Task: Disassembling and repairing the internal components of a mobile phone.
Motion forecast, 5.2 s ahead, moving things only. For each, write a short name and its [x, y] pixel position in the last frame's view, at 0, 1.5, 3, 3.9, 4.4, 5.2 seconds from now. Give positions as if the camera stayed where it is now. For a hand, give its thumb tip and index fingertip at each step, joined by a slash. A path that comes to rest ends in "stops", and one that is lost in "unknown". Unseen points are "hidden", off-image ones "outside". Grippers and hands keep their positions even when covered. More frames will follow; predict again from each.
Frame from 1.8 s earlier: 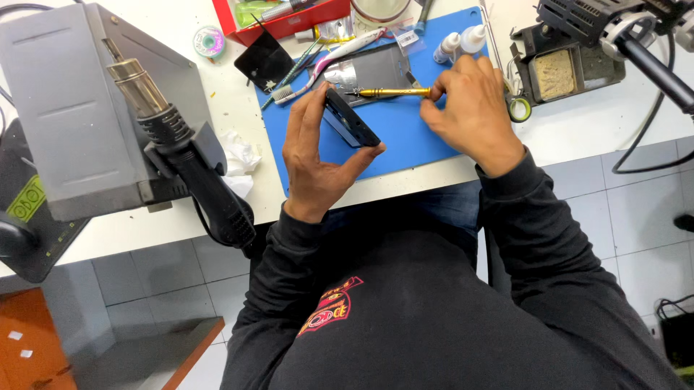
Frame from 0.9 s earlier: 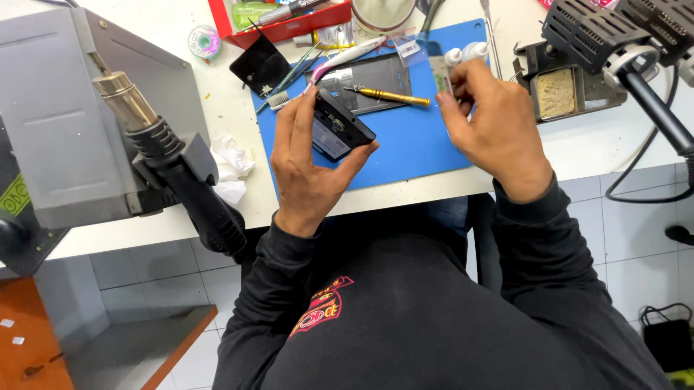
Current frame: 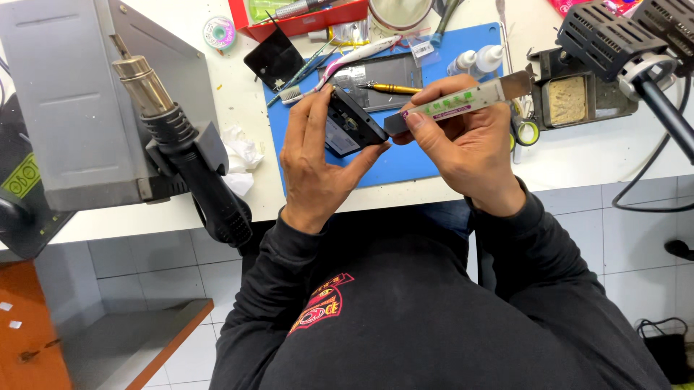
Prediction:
opened smartphone with white battery: [355, 119] [359, 119] [379, 123] [378, 117] [373, 119] [371, 120]
flat metal pry tool with green label: [459, 103] [435, 83] [479, 72] [452, 97] [429, 86] [425, 76]
black plastic phone midframe: [350, 125] [355, 124] [378, 128] [376, 124] stops
left hand: [384, 141]/[328, 88] [388, 136]/[336, 88] [395, 139]/[403, 97] [403, 134]/[406, 119] [399, 129]/[405, 114] [381, 130]/[400, 126]
right hand: [408, 114]/[414, 103] [386, 91]/[396, 82] [441, 69]/[442, 72] [416, 102]/[420, 94] [391, 95]/[395, 89] [391, 97]/[390, 97]

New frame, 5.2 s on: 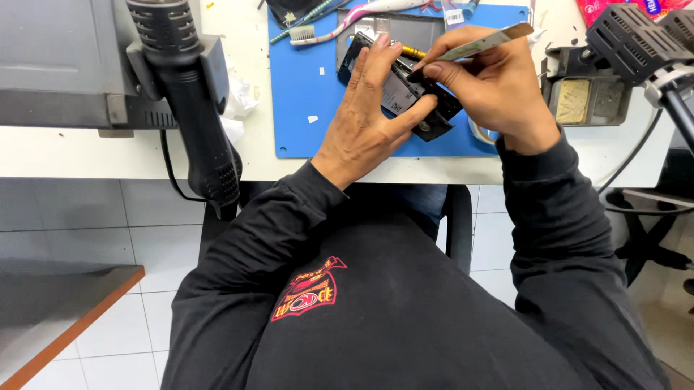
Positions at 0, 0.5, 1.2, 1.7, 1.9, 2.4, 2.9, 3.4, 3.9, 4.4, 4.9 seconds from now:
opened smartphone with white battery: [397, 87] [402, 86] [405, 75] [405, 74] [404, 73] [412, 81] [436, 74] [442, 71] [432, 56] [397, 62] [394, 62]
flat metal pry tool with green label: [472, 48] [471, 36] [480, 37] [489, 31] [490, 29] [453, 47] [513, 29] [529, 26] [520, 3] outside [511, 7]
black plastic phone midframe: [395, 92] [400, 90] [372, 101] [345, 90] [337, 89] [321, 84] [347, 49] [358, 49] [375, 53] [409, 16] [409, 16]
left hand: [400, 101]/[430, 99] [417, 101]/[435, 93] [401, 134]/[383, 94] [378, 116]/[322, 64] [371, 116]/[308, 60] [351, 115]/[275, 56] [365, 85]/[315, 42] [331, 46]/[330, 16] [347, 38]/[328, 2] [368, 52]/[363, 37] [361, 53]/[357, 32]
right hand: [427, 64]/[427, 64] [428, 46]/[432, 43] [442, 35]/[448, 29] [458, 24]/[457, 20] [465, 23]/[455, 18] [440, 36]/[444, 1] [493, 19]/outside [505, 15]/outside outside outside outside

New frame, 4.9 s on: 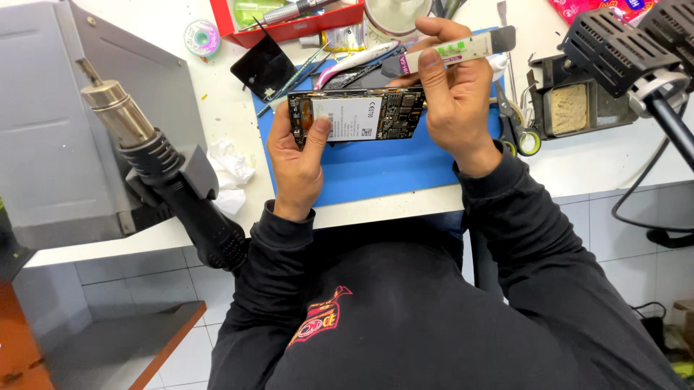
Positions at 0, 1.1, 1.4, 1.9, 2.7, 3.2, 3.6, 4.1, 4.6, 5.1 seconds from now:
opened smartphone with white battery: [357, 116] [349, 114] [346, 113] [350, 120] [354, 128] [355, 130] [355, 129] [346, 127] [349, 131] [351, 132]
flat metal pry tool with green label: [450, 52] [449, 63] [446, 65] [445, 75] [440, 66] [432, 59] [435, 59] [426, 111] [404, 135] [408, 131]
left hand: [323, 116]/[317, 97] [312, 113]/[311, 98] [310, 116]/[308, 102] [313, 117]/[313, 106] [320, 119]/[317, 107] [318, 119]/[316, 107] [317, 119]/[315, 109] [321, 127]/[307, 104] [324, 136]/[305, 108] [326, 135]/[308, 105]
right hand: [426, 52]/[418, 23] [414, 67]/[415, 46] [415, 67]/[416, 48] [411, 79]/[414, 63] [406, 75]/[400, 76] [403, 69]/[396, 71] [413, 60]/[400, 66] [403, 96]/[391, 89] [378, 114]/[378, 104] [385, 107]/[384, 105]

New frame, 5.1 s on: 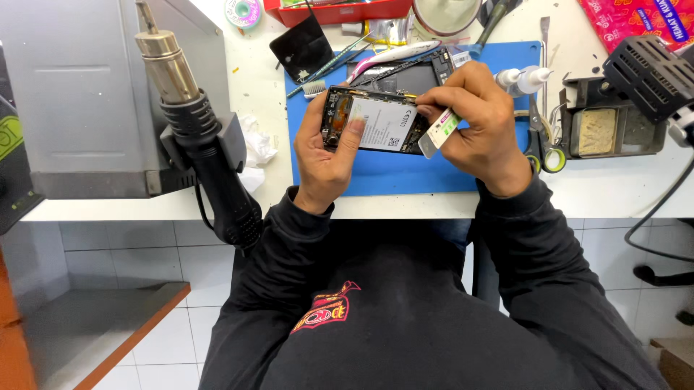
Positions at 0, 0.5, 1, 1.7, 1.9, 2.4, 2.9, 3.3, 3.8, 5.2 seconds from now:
opened smartphone with white battery: [384, 122] [380, 96] [384, 86] [398, 103] [398, 106] [397, 108] [398, 112] [400, 114] [378, 91] [363, 94]
flat metal pry tool with green label: [441, 129] [477, 64] [481, 60] [487, 64] [484, 68] [483, 77] [487, 76] [492, 70] [506, 70] [430, 190]
left hand: [359, 121]/[344, 89] [326, 108]/[321, 70] [334, 99]/[308, 62] [388, 133]/[353, 95] [388, 136]/[352, 102] [390, 136]/[354, 107] [396, 138]/[356, 111] [419, 144]/[390, 79] [405, 122]/[346, 58] [319, 61]/[392, 62]
right hand: [422, 102]/[422, 99] [448, 68]/[437, 49] [441, 68]/[423, 62] [448, 69]/[437, 69] [445, 72]/[437, 75] [445, 74]/[441, 77] [446, 72]/[443, 78] [443, 73]/[432, 69] [515, 65]/[452, 60] [393, 175]/[390, 171]

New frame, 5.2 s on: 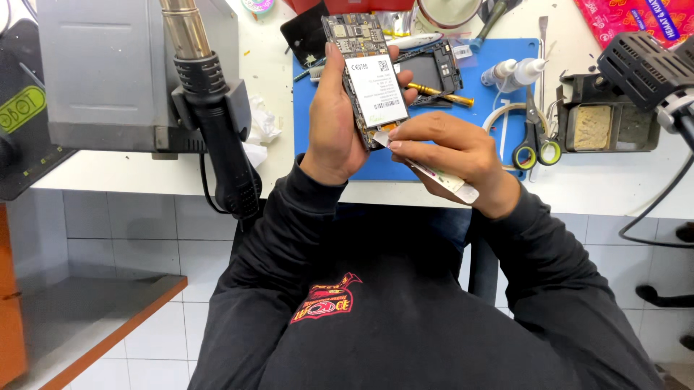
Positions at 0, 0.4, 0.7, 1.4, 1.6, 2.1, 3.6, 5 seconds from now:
opened smartphone with white battery: [369, 81] [372, 84] [373, 87] [365, 81] [371, 82] [380, 91] [376, 96] [393, 129]
flat metal pry tool with green label: [427, 169] [422, 180] [421, 180] [435, 169] [453, 159] [501, 128] [442, 175] [458, 180]
left hand: [329, 46]/[397, 52] [329, 55]/[394, 58] [326, 63]/[391, 60] [330, 64]/[315, 31] [342, 70]/[305, 34] [383, 110]/[319, 56] [383, 120]/[323, 68] [401, 162]/[376, 94]
right hand: [393, 153]/[390, 149] [403, 155]/[401, 149] [409, 150]/[403, 151] [410, 146]/[409, 141] [426, 143]/[426, 139] [460, 121]/[461, 113] [424, 142]/[420, 131] [455, 136]/[446, 130]

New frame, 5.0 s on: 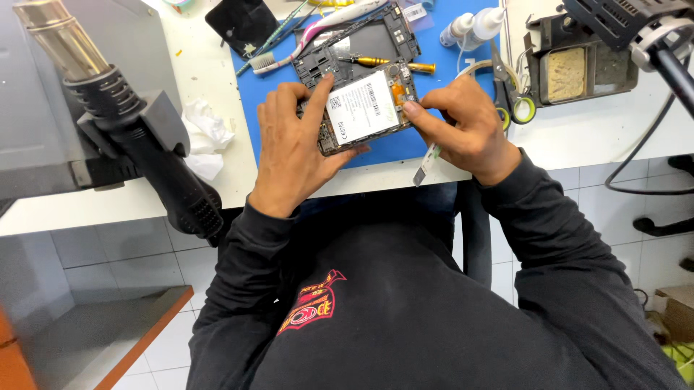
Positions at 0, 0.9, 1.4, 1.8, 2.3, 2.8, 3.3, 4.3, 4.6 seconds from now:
flat metal pry tool with green label: [429, 158] [457, 72] [445, 64] [443, 57] [446, 62] [442, 51] [455, 78] [465, 102] [461, 92]
left hand: [369, 146]/[328, 77] [366, 153]/[317, 88] [367, 149]/[316, 87] [369, 153]/[318, 91] [371, 154]/[322, 90] [371, 145]/[325, 91] [370, 144]/[326, 96] [362, 135]/[351, 121] [343, 117]/[358, 116]
right hand: [420, 110]/[407, 106] [452, 70]/[414, 67] [407, 61]/[405, 62] [406, 66]/[403, 62] [405, 74]/[408, 73] [407, 61]/[412, 68] [423, 92]/[418, 83] [414, 118]/[411, 110] [419, 100]/[414, 95]

